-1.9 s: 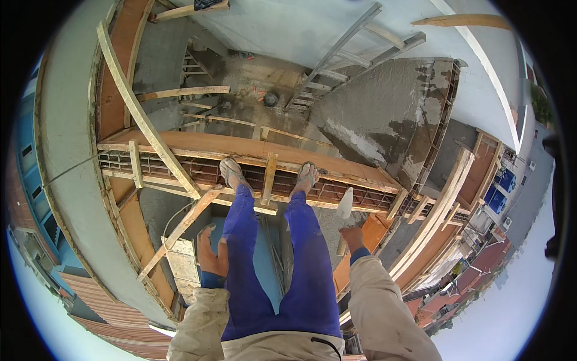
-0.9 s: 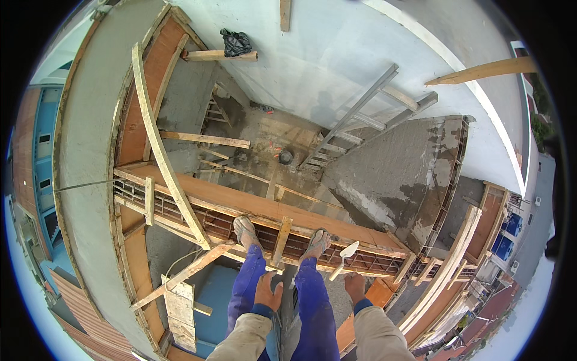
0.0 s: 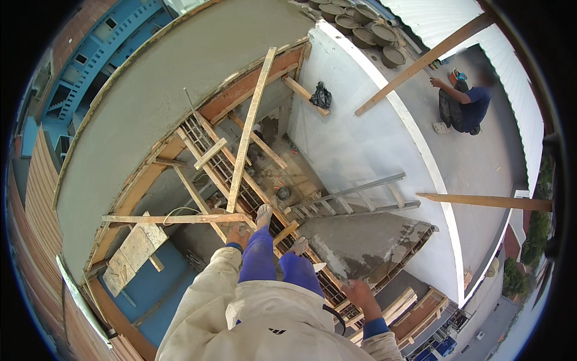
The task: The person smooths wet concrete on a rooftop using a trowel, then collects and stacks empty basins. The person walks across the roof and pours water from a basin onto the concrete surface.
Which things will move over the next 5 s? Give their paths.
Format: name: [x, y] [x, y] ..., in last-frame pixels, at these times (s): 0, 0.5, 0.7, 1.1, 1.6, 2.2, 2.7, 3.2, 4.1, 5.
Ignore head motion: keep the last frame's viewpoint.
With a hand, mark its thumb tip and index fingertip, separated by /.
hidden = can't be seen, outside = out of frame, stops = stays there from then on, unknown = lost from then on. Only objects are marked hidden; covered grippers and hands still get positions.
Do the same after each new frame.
left hand: [248, 231]/[240, 226] [227, 258]/[221, 256] [231, 268]/[226, 266] [225, 266]/[220, 263] [244, 214]/[240, 206] [292, 176]/[296, 167] [360, 195]/[360, 187] [325, 180]/[328, 171] [220, 242]/[214, 237] [241, 281]/[236, 279]

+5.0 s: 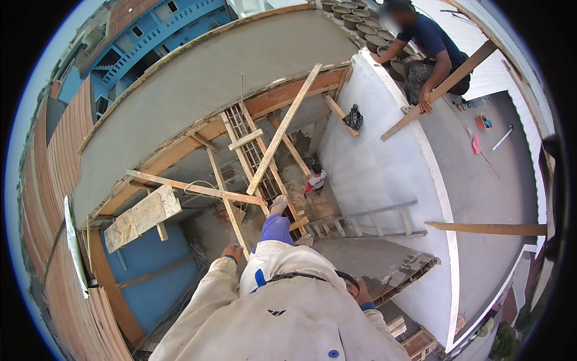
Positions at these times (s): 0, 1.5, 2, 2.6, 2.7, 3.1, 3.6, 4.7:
cement-coated bucket with wire handle: hidden hidden hidden hidden hidden hidden [355, 20] [317, 76]
left hand: [242, 247]/[238, 245] [236, 261]/[232, 260] [211, 248]/[209, 248] [215, 232]/[213, 233] [214, 241]/[212, 242] [201, 226]/[200, 229] [190, 169]/[189, 169] [215, 191]/[213, 191]
right hand: [353, 276]/[349, 278] [365, 263]/[363, 263] [374, 248]/[372, 251] [370, 237]/[369, 244] [364, 231]/[364, 238] [343, 200]/[346, 207] [317, 117]/[322, 120] [328, 53]/[326, 60]

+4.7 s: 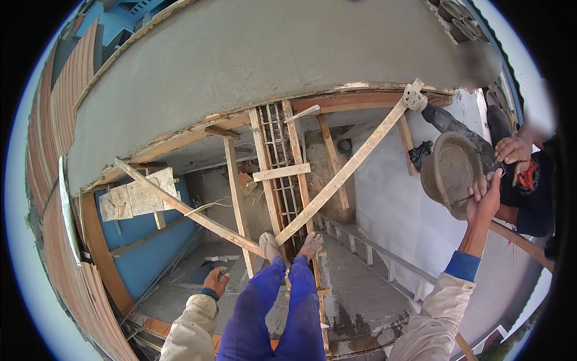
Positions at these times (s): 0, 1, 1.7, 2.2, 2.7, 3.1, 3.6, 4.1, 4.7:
cement-coated bucket with wire handle: [452, 173] [240, 174] [266, 152] [285, 151] [300, 173] [368, 225] [385, 218] [368, 218] [321, 214]
left hand: [227, 275]/[224, 269] [230, 193]/[239, 188] [235, 153]/[243, 151] [267, 154]/[258, 148] [247, 179]/[260, 179] [271, 226]/[277, 230] [248, 237]/[250, 238] [264, 247]/[265, 245] [261, 267]/[254, 257]
right hand: [500, 171]/[489, 179] [243, 188]/[245, 185] [290, 162]/[304, 161] [301, 167]/[309, 170] [295, 201]/[302, 206] [353, 229]/[349, 238] [393, 233]/[389, 240] [373, 229]/[371, 235] [331, 234]/[332, 237]

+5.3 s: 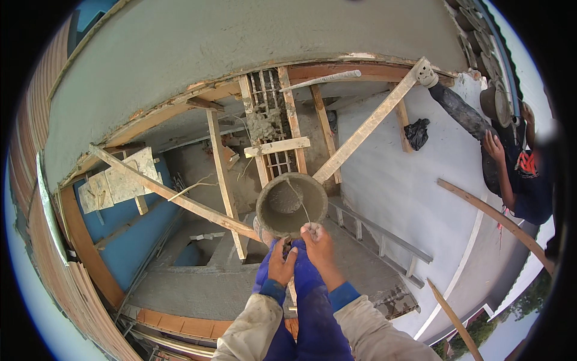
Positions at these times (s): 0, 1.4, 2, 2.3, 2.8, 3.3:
cement-coated bucket with wire handle: [495, 105] [508, 126] [446, 170] [345, 194] [254, 172] [240, 124]
left hand: [294, 249]/[287, 239] [220, 233]/[215, 222] [276, 234]/[273, 226] [300, 216]/[301, 213] [235, 177]/[243, 171] [207, 130]/[222, 123]
right hand: [306, 227]/[308, 227] [513, 130]/[509, 134] [477, 183]/[469, 197] [397, 219]/[393, 235] [262, 195]/[274, 198] [262, 129]/[275, 122]

